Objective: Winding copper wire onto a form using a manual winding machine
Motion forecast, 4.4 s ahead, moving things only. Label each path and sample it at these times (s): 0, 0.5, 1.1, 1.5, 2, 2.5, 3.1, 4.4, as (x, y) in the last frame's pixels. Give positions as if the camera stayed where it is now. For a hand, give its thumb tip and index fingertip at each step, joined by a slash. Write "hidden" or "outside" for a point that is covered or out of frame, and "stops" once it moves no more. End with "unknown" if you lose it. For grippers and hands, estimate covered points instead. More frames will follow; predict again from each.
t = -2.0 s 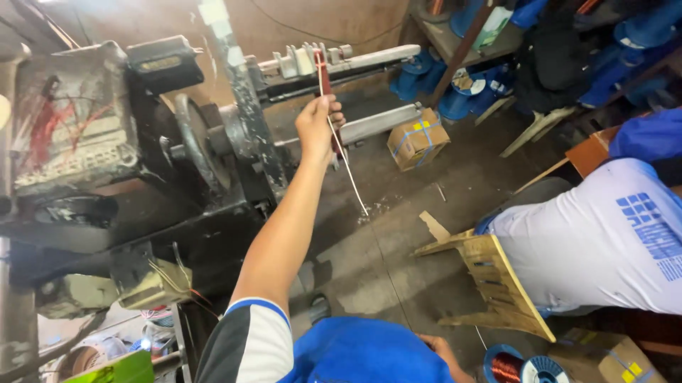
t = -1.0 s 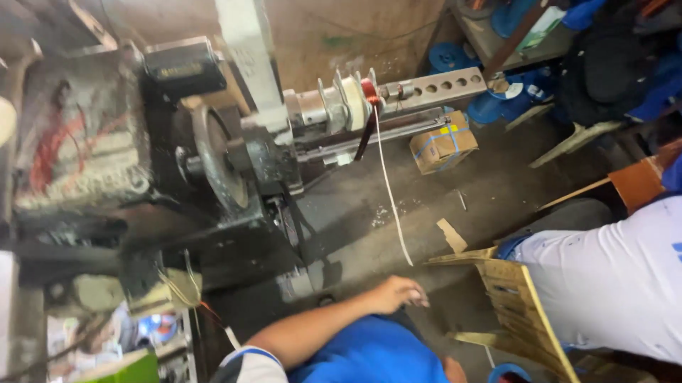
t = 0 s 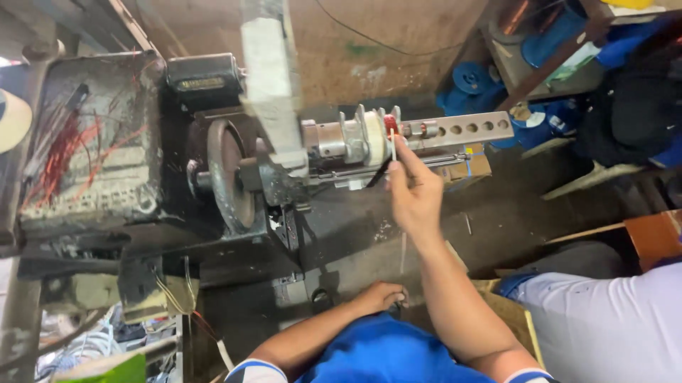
white insulating sleeve: (401, 191) (392, 206) (386, 191) (390, 202) (389, 195) (386, 195) (380, 200) (389, 166)
small white wad: (394, 174) (390, 166) (385, 189) (394, 203) (394, 196) (389, 197) (388, 206) (383, 102)
left hand: (404, 295)/(407, 302) (405, 303)/(402, 304) (393, 272)/(397, 274) (414, 268)/(416, 266) (397, 268)/(398, 264) (382, 282)/(384, 276) (404, 274)/(406, 267) (388, 275)/(393, 280)
right hand: (395, 163)/(397, 139) (390, 172)/(403, 146) (387, 184)/(385, 184) (396, 194)/(392, 194) (400, 186)/(393, 196) (393, 187)/(390, 195) (390, 199)/(389, 198) (392, 142)/(378, 83)

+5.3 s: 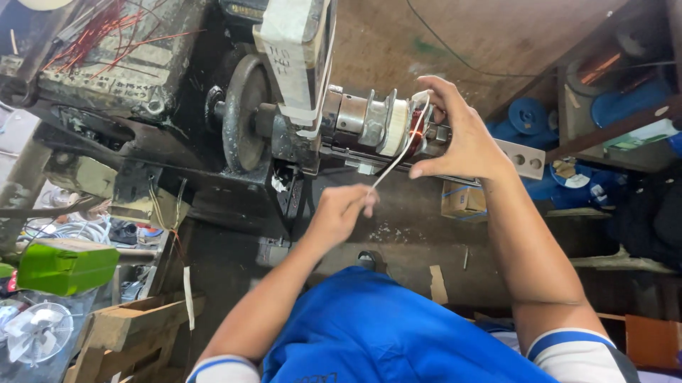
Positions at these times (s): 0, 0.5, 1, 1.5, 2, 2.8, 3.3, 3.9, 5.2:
white insulating sleeve: (403, 155) (425, 114) (454, 100) (463, 92) (451, 85) (385, 119) (395, 115) (405, 111) (395, 128)
thin copper wire strand: hidden (389, 223) (385, 228) (388, 222) (402, 218) (416, 239) (416, 227) stops
left hand: (374, 196)/(381, 203) (389, 166)/(391, 180) (388, 173)/(395, 181) (391, 165)/(396, 173) (385, 170)/(378, 163) (380, 137)/(422, 104) (406, 126)/(399, 121) (389, 122)/(410, 92) (383, 120)/(394, 101)
right hand: (405, 180)/(421, 81) (393, 145)/(421, 86) (389, 159)/(423, 79) (389, 157)/(430, 67) (389, 156)/(434, 68) (399, 149)/(417, 82) (393, 162)/(432, 74) stops

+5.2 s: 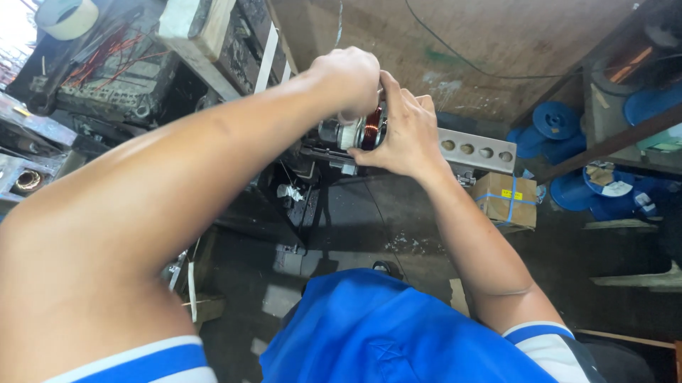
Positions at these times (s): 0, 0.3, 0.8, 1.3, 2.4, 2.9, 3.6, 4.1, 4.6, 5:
white insulating sleeve: (356, 123) (350, 114) (357, 118) (350, 112) (360, 106) (361, 108) (358, 111) (360, 111) (362, 111) (351, 84)
left hand: (340, 115)/(355, 99) (338, 89)/(361, 78) (367, 99)/(354, 101) (334, 125)/(372, 86) (345, 92)/(356, 69) (344, 98)/(375, 74) (356, 91)/(374, 76) (359, 103)/(383, 100) (382, 79)/(352, 19) (364, 166)/(367, 171)
right hand: (353, 152)/(382, 73) (352, 152)/(379, 74) (353, 152)/(382, 76) (353, 153)/(379, 78) (351, 151)/(378, 74) (353, 152)/(383, 103) (351, 153)/(379, 105) (352, 154)/(375, 80) (352, 153)/(377, 91) (352, 160)/(374, 73)

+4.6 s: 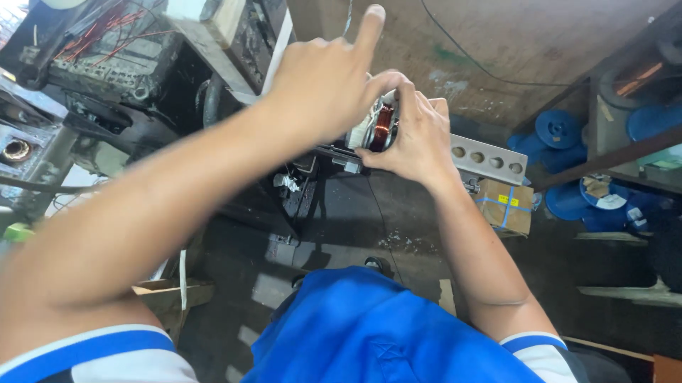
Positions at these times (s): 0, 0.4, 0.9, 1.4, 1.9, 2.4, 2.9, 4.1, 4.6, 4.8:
rotating metal winding form with copper coil: (373, 128) (375, 124) (390, 126) (390, 126) (390, 126) (390, 126) (384, 139) (381, 139) (381, 142) (370, 146)
white insulating sleeve: (374, 110) (366, 80) (397, 123) hidden hidden hidden hidden hidden (357, 223) (357, 223)
thin copper wire strand: (383, 218) (377, 210) (354, 218) (349, 219) (359, 224) (356, 224) (353, 223) (346, 239) (344, 237) (338, 230)
small white wad: hidden hidden (413, 132) (331, 257) (334, 273) (324, 288) (328, 279) (316, 299) (317, 298) (318, 281)
left hand: (401, 79)/(374, 13) (371, 166)/(373, 171) (365, 170)/(364, 177) (359, 199)/(363, 201) (327, 288)/(329, 289) (331, 330)/(339, 329) (332, 318)/(336, 326) (325, 348)/(326, 352) (317, 379)/(331, 358) outside
right hand: (361, 153)/(392, 90) (360, 159)/(391, 71) (407, 133)/(418, 139) (341, 248)/(334, 242) (342, 263)/(339, 254) (333, 278)/(329, 267) (339, 266)/(338, 252) (328, 288)/(325, 275) (327, 287)/(330, 275) (328, 264)/(327, 251)

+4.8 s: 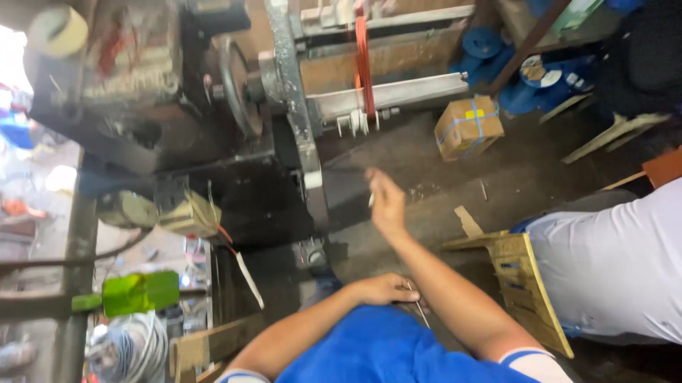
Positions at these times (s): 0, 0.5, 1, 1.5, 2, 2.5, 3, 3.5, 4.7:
white insulating sleeve: (419, 306) (400, 293) (403, 286) (392, 282) (399, 276) (395, 275) (397, 273) (395, 270) (391, 256)
thin copper wire strand: (368, 151) (370, 144) (377, 175) (379, 182) (375, 178) (372, 173) (373, 169) (374, 176) hidden
small white wad: (372, 199) (378, 231) (382, 225) (384, 237) hidden hidden hidden hidden hidden
left hand: (427, 307)/(430, 308) (394, 266)/(400, 269) (407, 293)/(411, 285) (394, 263)/(397, 275) (401, 277)/(399, 267) (399, 278)/(400, 271) (399, 275)/(399, 268) (397, 270)/(397, 260) (386, 258)/(390, 253)
right hand: (374, 180)/(368, 172) (382, 225)/(378, 217) (384, 212)/(376, 209) (388, 239)/(383, 224) (381, 224)/(375, 222) (380, 220)/(374, 217) (382, 220)/(378, 215) (383, 214)/(377, 208) (379, 202)/(374, 193)

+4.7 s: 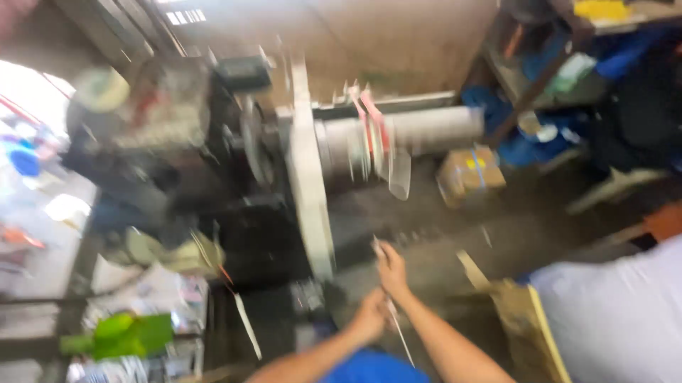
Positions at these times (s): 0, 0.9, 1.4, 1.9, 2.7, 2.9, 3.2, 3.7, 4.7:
rotating metal winding form with copper coil: (369, 130) (373, 129) (370, 129) (375, 132) (376, 126) (373, 119) (373, 116) (367, 108) (369, 125)
white insulating sleeve: (392, 309) (401, 304) (394, 307) (397, 303) (396, 301) (398, 301) (397, 298) (393, 293) (396, 287)
left hand: (386, 310)/(391, 305) (400, 300)/(403, 294) (394, 300)/(394, 298) (397, 296)/(396, 296) (395, 295)/(398, 288) (395, 294)/(398, 289) (395, 292)/(399, 286) (390, 284)/(392, 281) (396, 281)/(398, 276)
right hand: (380, 252)/(375, 242) (384, 241)/(378, 236) (379, 243)/(374, 238) (381, 240)/(375, 237) (380, 237)/(373, 233) (380, 234)/(375, 230) (381, 231)/(375, 227) (376, 228)/(372, 221) (379, 223)/(375, 217)

